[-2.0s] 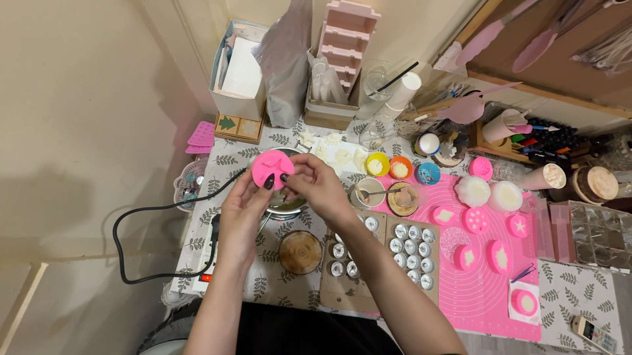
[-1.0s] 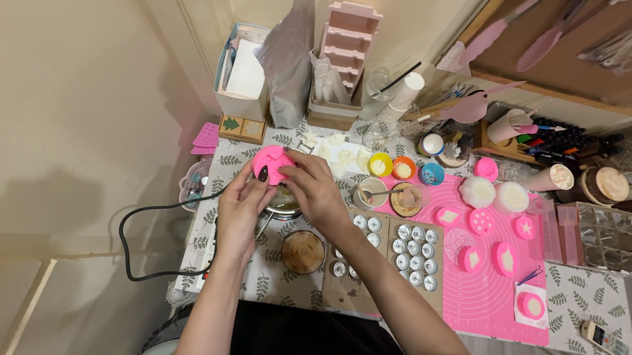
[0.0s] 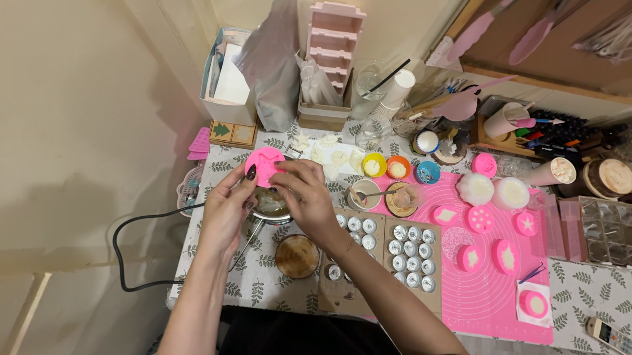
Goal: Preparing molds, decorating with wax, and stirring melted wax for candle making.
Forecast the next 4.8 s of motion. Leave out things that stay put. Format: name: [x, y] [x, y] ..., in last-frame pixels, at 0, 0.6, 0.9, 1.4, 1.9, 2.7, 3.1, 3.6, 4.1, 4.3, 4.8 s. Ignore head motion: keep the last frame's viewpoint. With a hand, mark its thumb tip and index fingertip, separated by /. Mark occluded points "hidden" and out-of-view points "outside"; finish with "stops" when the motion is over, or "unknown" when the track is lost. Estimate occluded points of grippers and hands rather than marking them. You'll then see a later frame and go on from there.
round pink silicone mold with tail-shaped cavity: [265, 167] [252, 169] [219, 173] [238, 183] [258, 184] [258, 181] [254, 182] [248, 177] [257, 179] [260, 182] [260, 185]
left hand: [255, 179]/[255, 162] [241, 179]/[239, 165] [205, 186]/[212, 178] [218, 189]/[225, 178] [242, 183]/[240, 168] [242, 176]/[247, 176] [239, 180]/[231, 169] [239, 182]/[226, 167] [252, 182]/[243, 168] [254, 183]/[252, 165] [253, 184]/[261, 170]
right hand: [278, 192]/[273, 180] [282, 185]/[277, 172] [274, 188]/[270, 180] [273, 175]/[266, 169] [266, 184]/[268, 169] [273, 187]/[263, 168] [274, 179]/[272, 165] [270, 183]/[269, 171] [278, 182]/[268, 168] [282, 184]/[271, 172] [280, 189]/[272, 173]

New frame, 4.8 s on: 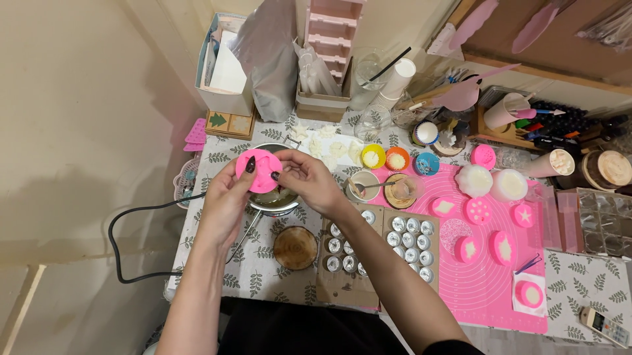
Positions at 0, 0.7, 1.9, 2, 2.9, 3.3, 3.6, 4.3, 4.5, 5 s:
round pink silicone mold with tail-shaped cavity: [259, 171] [261, 166] [265, 167] [264, 166] [233, 160] [236, 164] [249, 161] [268, 153] [274, 157] [311, 161]
left hand: [252, 169]/[260, 156] [254, 165]/[257, 152] [264, 160]/[266, 150] [264, 160]/[264, 150] [224, 155]/[220, 147] [227, 164]/[220, 154] [238, 166]/[229, 159] [220, 161]/[232, 148] [231, 172]/[241, 153] [262, 166]/[261, 148]
right hand: [279, 176]/[270, 159] [281, 170]/[272, 157] [278, 168]/[277, 157] [277, 167]/[276, 154] [282, 164]/[275, 159] [273, 152]/[269, 148] [274, 157]/[265, 153] [280, 163]/[276, 147] [285, 164]/[284, 151] [329, 172]/[328, 162]

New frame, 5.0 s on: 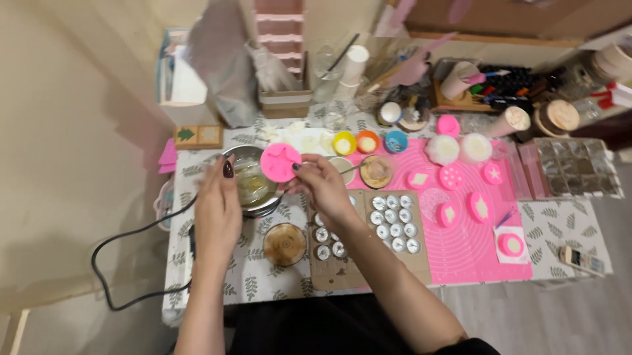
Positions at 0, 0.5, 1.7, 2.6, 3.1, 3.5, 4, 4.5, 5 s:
round pink silicone mold with tail-shaped cavity: [280, 162] [419, 195] [475, 189] [467, 176] stops
left hand: [230, 175]/[226, 158] [345, 188]/[356, 173] [422, 201]/[414, 164] [379, 223]/[366, 208] [310, 249]/[289, 242] [243, 244]/[217, 235] [193, 248]/[165, 235] [182, 240]/[157, 226] [186, 239]/[161, 227]
right hand: [299, 169]/[297, 159] [438, 205]/[433, 200] [487, 196]/[486, 194] [433, 203]/[422, 203] [370, 215]/[365, 227] [306, 244]/[298, 237] [275, 252]/[272, 226] [267, 250]/[271, 248] [275, 248]/[277, 253]

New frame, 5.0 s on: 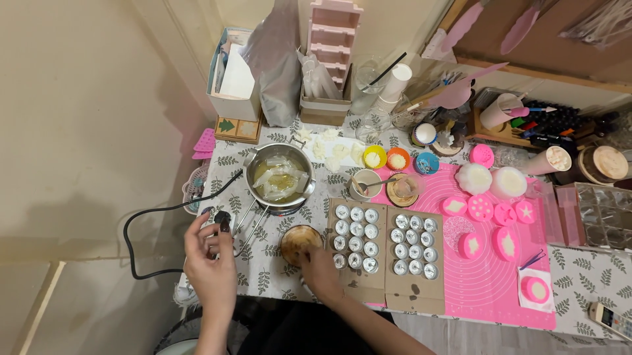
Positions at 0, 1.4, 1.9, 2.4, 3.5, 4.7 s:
pink silicone spatula with wooden handle: [462, 80] [467, 78] [403, 139] [308, 231] [301, 168] [269, 176]
left hand: [226, 231]/[206, 216] [231, 227]/[204, 211] [284, 253]/[275, 236] [330, 259]/[333, 247] [256, 242]/[239, 228] [248, 232]/[248, 226]
right hand: [300, 254]/[301, 259] [458, 76]/[470, 73] unknown

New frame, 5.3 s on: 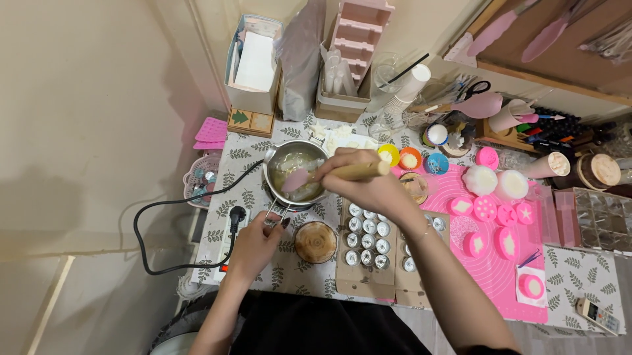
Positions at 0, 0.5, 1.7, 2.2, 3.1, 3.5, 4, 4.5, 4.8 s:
pink silicone spatula with wooden handle: [334, 175] [339, 168] [333, 181] [333, 180] [329, 177] [330, 177] [333, 157] [341, 178] [337, 163]
left hand: [280, 228]/[277, 222] [282, 228]/[279, 222] [280, 227]/[277, 221] [280, 229]/[277, 222] [280, 228]/[276, 227] [282, 226]/[270, 236] [276, 225]/[264, 236] [276, 230]/[263, 241] [275, 229]/[262, 242]
right hand: [328, 179]/[322, 178] [332, 162]/[331, 165] [321, 175]/[321, 178] [324, 178]/[324, 181] [325, 176]/[323, 174] [326, 178]/[323, 173] [319, 152]/[328, 157] [325, 181]/[324, 179] [321, 168]/[323, 166]

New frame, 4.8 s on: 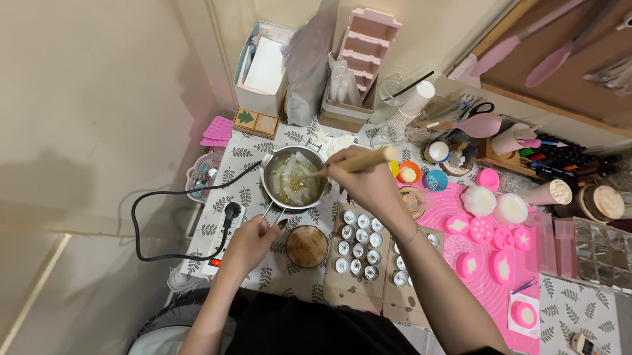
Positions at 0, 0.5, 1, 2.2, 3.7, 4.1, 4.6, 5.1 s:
pink silicone spatula with wooden handle: [344, 167] [335, 161] [344, 175] [327, 152] [353, 172] [348, 180] [346, 173] [331, 176]
right hand: [328, 169]/[330, 168] [322, 159]/[322, 160] [336, 169]/[333, 173] [319, 159]/[319, 156] [340, 168]/[351, 173] [332, 181]/[338, 180] [333, 174]/[340, 174] [319, 174]/[326, 177]

